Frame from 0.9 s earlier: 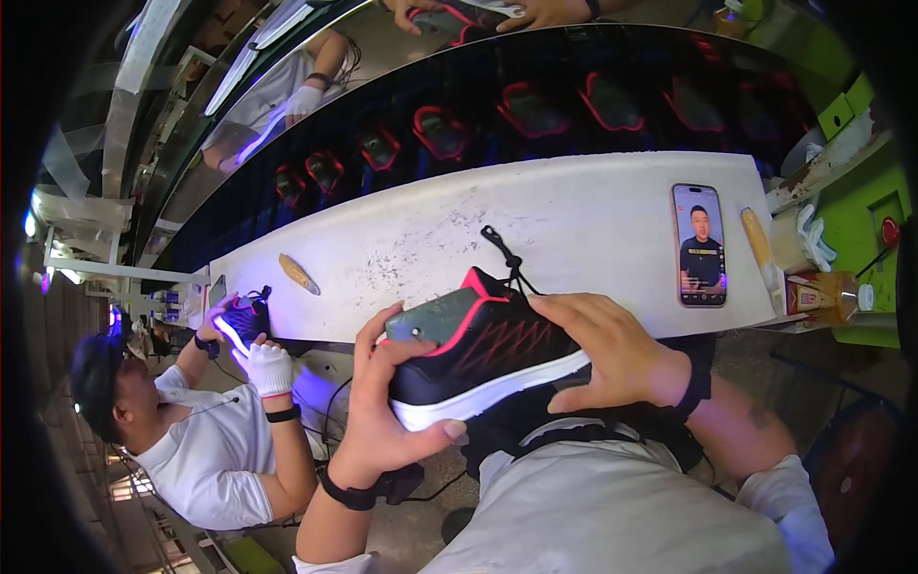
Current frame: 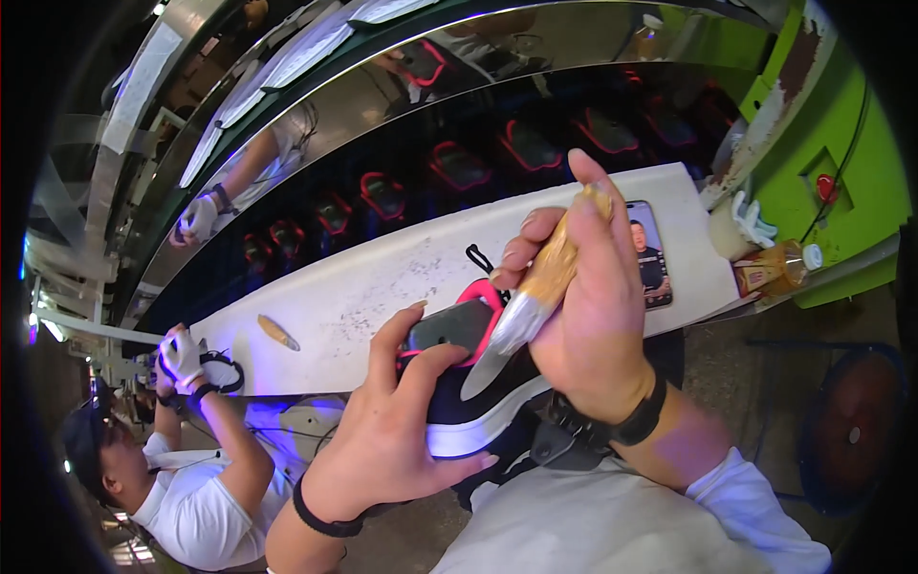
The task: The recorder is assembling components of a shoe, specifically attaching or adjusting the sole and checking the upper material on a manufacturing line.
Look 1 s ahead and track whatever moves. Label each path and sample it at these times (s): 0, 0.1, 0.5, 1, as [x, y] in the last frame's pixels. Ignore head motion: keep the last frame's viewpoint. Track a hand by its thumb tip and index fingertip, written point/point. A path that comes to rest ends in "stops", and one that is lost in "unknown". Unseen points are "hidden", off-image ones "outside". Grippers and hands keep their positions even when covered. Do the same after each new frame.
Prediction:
black sneaker with red trim and white sole: [462, 372] [448, 385] [448, 403] [440, 395]
knife with yellow taped handle: [541, 290] [507, 302] [441, 288] [468, 285]
left hand: [481, 460]/[457, 351] [475, 448]/[458, 349] [463, 449]/[441, 357] [460, 445]/[441, 356]
right hand: [594, 193]/[568, 157] [549, 225]/[526, 186] [488, 249]/[404, 299] [500, 204]/[452, 278]

